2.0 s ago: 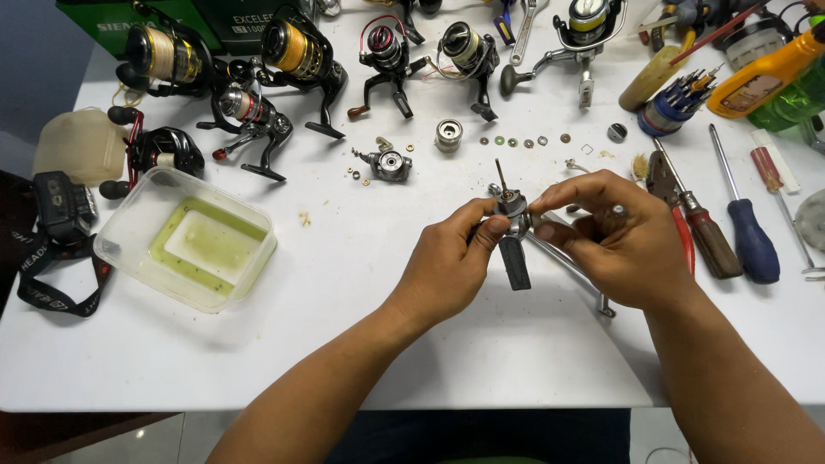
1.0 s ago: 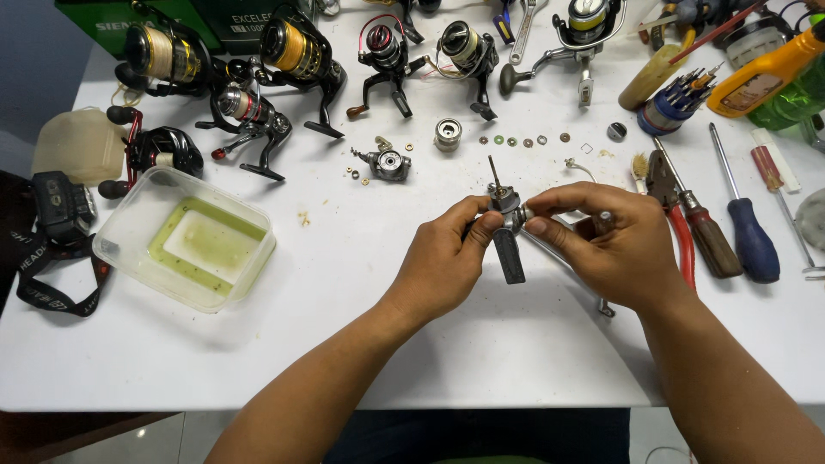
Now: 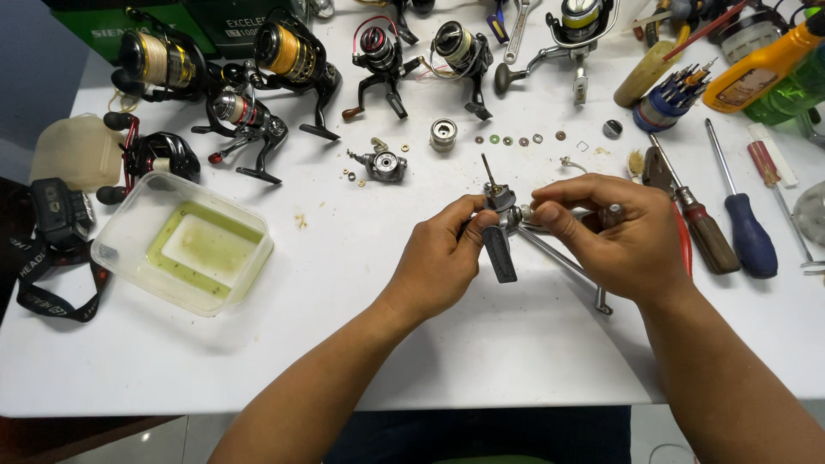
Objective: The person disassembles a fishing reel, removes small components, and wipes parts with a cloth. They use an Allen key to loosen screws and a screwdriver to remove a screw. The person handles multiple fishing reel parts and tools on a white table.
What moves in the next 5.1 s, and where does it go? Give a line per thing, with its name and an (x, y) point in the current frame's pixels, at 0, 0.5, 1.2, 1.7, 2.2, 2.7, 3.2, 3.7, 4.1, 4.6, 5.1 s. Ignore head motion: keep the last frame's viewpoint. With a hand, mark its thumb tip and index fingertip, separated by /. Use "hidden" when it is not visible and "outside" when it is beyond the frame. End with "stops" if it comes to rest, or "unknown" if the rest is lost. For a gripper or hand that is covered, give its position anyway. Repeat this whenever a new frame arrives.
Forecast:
right hand: (533, 216)/(535, 198) (527, 221)/(526, 204) (527, 226)/(523, 206) (530, 218)/(528, 202) (531, 217)/(534, 189) (530, 216)/(536, 184) (527, 219)/(530, 182) (529, 213)/(531, 189) (529, 211)/(531, 190) (526, 225)/(527, 192) (525, 221)/(526, 196)

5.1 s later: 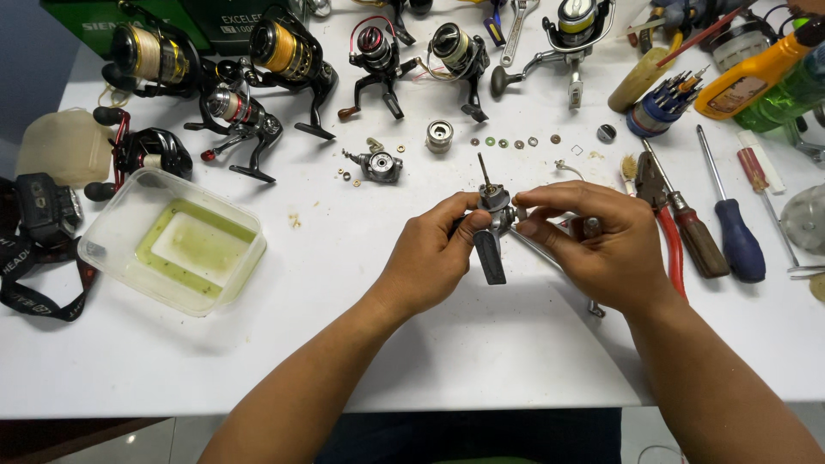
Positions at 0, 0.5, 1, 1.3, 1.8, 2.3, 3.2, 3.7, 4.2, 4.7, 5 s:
left hand: (483, 209)/(495, 211) (483, 208)/(498, 212) (482, 209)/(498, 213) (484, 210)/(498, 215) (484, 212)/(499, 215) (479, 211)/(497, 218) (481, 214)/(501, 222) (481, 215)/(500, 220) (480, 222)/(500, 229) stops

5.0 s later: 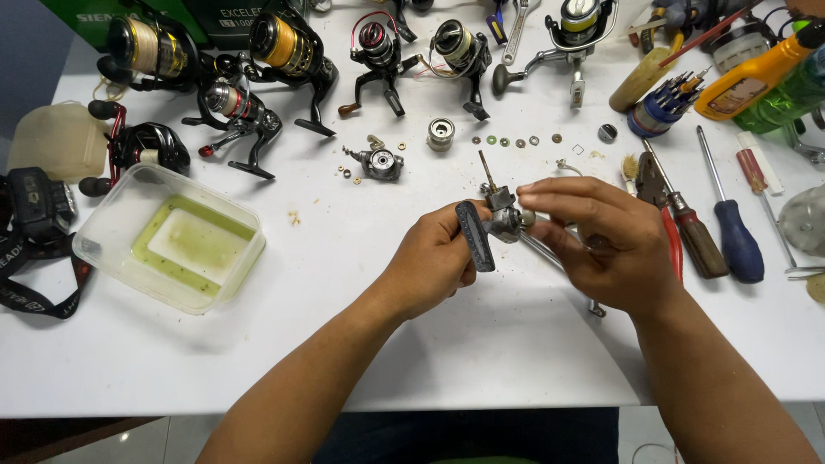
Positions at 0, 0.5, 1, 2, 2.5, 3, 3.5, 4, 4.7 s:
grey spinning reel body: (503, 215) (502, 215) (501, 215) (502, 220) (434, 153) (296, 100) (317, 96) (377, 127) (494, 206)
small round handle screw cap: (527, 218) (522, 218) (524, 218) (567, 235) (530, 211) (390, 202) (362, 218) (354, 220) (339, 223)
left hand: (478, 221)/(498, 228) (479, 219)/(499, 224) (479, 215)/(497, 228) (479, 234)/(500, 231) (429, 180)/(433, 183) (276, 109)/(286, 100) (297, 106)/(313, 114) (406, 175)/(374, 142) (477, 208)/(486, 202)
right hand: (535, 213)/(521, 211) (529, 216)/(517, 211) (525, 219)/(521, 207) (565, 257)/(567, 219) (523, 224)/(527, 201) (388, 210)/(381, 194) (359, 229)/(354, 208) (398, 191)/(416, 148) (484, 224)/(476, 193)

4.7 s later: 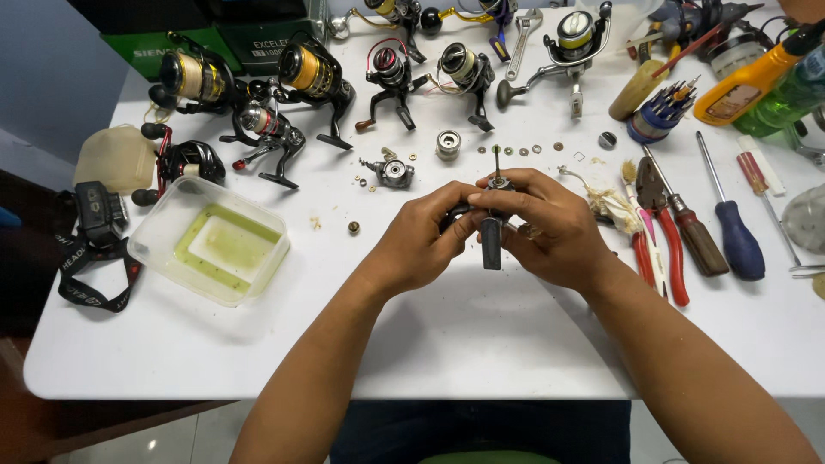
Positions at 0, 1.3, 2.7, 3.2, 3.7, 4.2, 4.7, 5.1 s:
grey spinning reel body: (494, 209) (500, 185) (498, 220) (514, 246) (489, 234) (494, 271) (488, 268) (350, 217)
grey reel crank handle: (454, 215) (498, 235) (530, 234) hidden hidden hidden (504, 260) (616, 187)
left hand: (478, 210)/(487, 205) (483, 206)/(489, 208) (499, 240)/(495, 184) (514, 263)/(508, 209) (512, 239)/(498, 211) (496, 265)/(498, 253) (494, 265)/(490, 262) (394, 224)/(387, 218)
right hand: (484, 225)/(476, 196) (516, 192)/(506, 174) (502, 244)/(496, 232) (517, 244)/(500, 219) (502, 214)/(494, 200) (493, 271)/(498, 268) (493, 270)/(501, 277) (569, 215)/(582, 225)

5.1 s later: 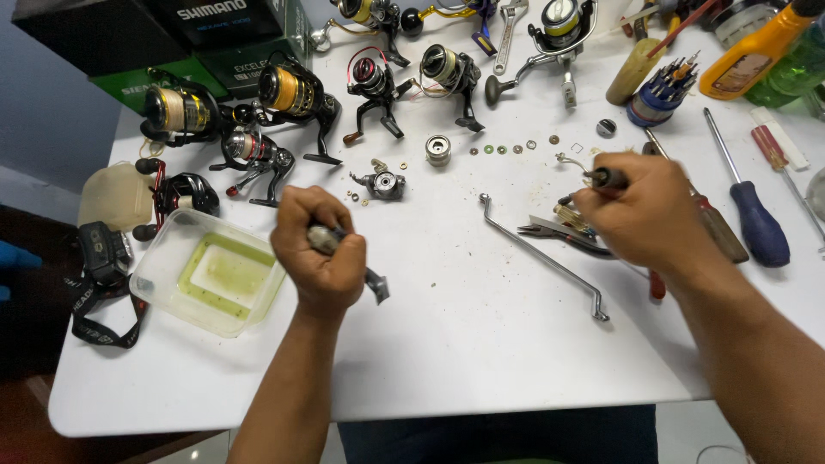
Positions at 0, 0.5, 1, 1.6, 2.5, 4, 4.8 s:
grey spinning reel body: (330, 242) (439, 258) (456, 258) (442, 257) (447, 266) (447, 266) (449, 280)
grey reel crank handle: (611, 180) (550, 217) (527, 251) (521, 262) (511, 246) (490, 253) (491, 271)
left hand: (377, 244)/(367, 240) (452, 266)/(444, 254) (491, 246)/(493, 223) (474, 235)/(480, 234) (487, 244)/(490, 232) (489, 246)/(486, 224) (504, 283)/(480, 220)
right hand: (564, 214)/(578, 224) (533, 244)/(550, 245) (519, 241)/(497, 243) (513, 247)/(494, 255) (502, 249)/(493, 247) (503, 246)/(501, 244) (553, 241)/(551, 242)

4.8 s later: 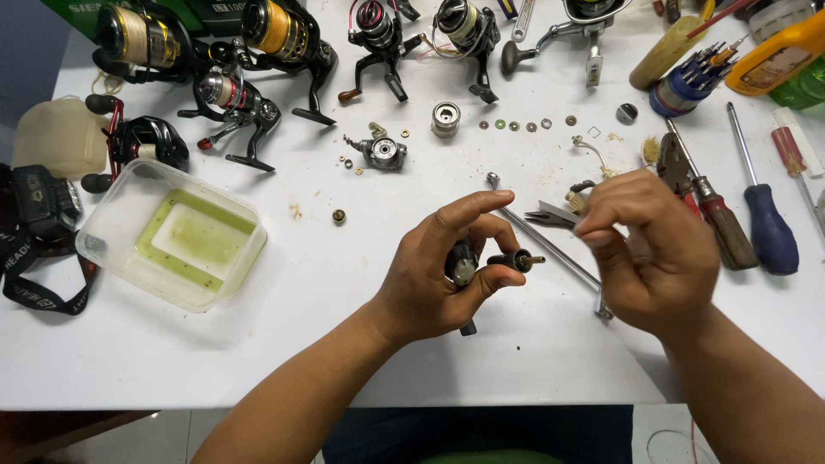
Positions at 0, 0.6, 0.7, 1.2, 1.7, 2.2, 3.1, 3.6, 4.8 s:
grey spinning reel body: (462, 267) (465, 268) (469, 270) (466, 276) (472, 275) (478, 274) (472, 270) (465, 229) (434, 233)
grey reel crank handle: (512, 260) (516, 267) (522, 273) (535, 247) (529, 255) (535, 251) (523, 237) (548, 193) (504, 229)
stained white cloth rag: (636, 194) (636, 194) (636, 194) (636, 194) (636, 194) (636, 194) (636, 194) hidden (518, 226)
left hand: (523, 274)/(505, 201) (525, 280)/(510, 200) (530, 291)/(517, 204) (519, 267)/(520, 247) (511, 259)/(516, 240) (521, 259)/(547, 237) (515, 253)/(515, 236) (486, 220)/(465, 210) (510, 241)/(518, 222)
right hand: (583, 231)/(577, 233) (530, 292)/(530, 236) (541, 285)/(528, 257) (557, 258)/(558, 234) (563, 266)/(545, 238) (547, 264)/(572, 226) (545, 251)/(553, 209) (582, 169)/(577, 163) (531, 239)/(524, 213)

